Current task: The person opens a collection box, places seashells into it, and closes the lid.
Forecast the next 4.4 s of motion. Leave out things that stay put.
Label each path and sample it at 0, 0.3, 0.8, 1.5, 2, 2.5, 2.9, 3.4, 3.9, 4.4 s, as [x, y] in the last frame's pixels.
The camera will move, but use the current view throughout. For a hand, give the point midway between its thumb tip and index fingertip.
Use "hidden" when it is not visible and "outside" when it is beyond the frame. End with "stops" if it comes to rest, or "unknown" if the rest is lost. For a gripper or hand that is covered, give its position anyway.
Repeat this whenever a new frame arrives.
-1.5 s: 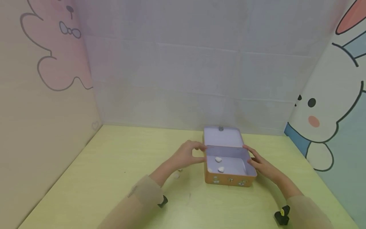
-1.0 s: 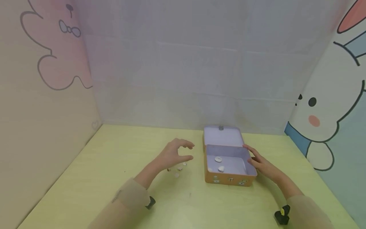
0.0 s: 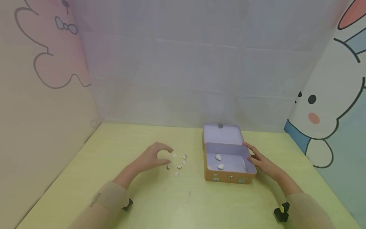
small white and brown seashell: [168, 167] [168, 167] [168, 167] [169, 168] [168, 168] [168, 166] [170, 163] [178, 157] [191, 152] [204, 153]
left hand: [170, 157] [167, 160] [167, 165] [168, 168] [167, 168] [167, 167] [169, 164] [177, 158] [190, 153] [203, 154]

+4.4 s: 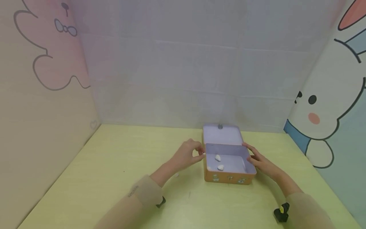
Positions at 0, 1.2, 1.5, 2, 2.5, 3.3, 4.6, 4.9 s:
small white and brown seashell: [204, 154] [212, 155] hidden hidden hidden hidden hidden hidden
left hand: [203, 155] [211, 155] [209, 156] [198, 158] [185, 165] [176, 173] [174, 176] [173, 176]

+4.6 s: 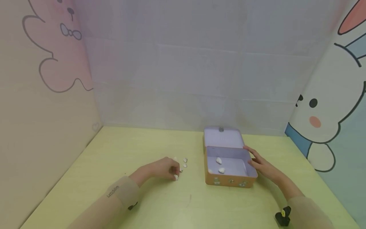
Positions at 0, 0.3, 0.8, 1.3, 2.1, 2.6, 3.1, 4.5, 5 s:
small cream seashell: [176, 177] [176, 177] [177, 173] [182, 166] [192, 157] [204, 155] [213, 156] hidden hidden
left hand: [175, 178] [175, 178] [176, 174] [180, 169] [191, 158] [203, 156] [212, 157] [206, 155] [188, 151]

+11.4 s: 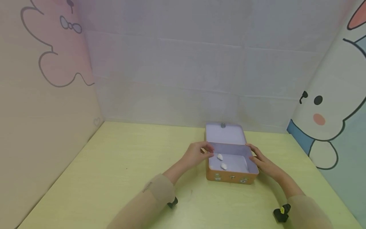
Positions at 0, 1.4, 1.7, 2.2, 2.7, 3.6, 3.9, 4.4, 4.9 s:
white seashell with dark edge: [181, 165] [181, 165] [181, 165] [183, 165] [183, 166] [184, 163] [187, 159] [192, 152] [201, 150]
left hand: [213, 152] [184, 159] [183, 163] [183, 166] [182, 167] [184, 164] [186, 162] [191, 154] [201, 151]

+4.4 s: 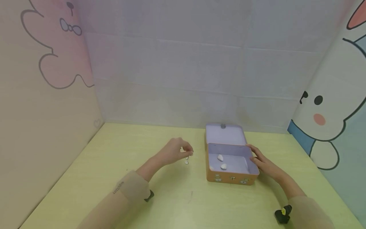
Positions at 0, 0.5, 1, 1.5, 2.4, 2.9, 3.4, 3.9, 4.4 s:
white seashell with dark edge: [192, 152] [202, 150] [211, 148] [217, 153] hidden hidden hidden hidden hidden
left hand: [191, 154] [201, 151] [210, 148] [215, 153] [213, 150] [203, 149] [193, 149] [188, 156] [185, 162]

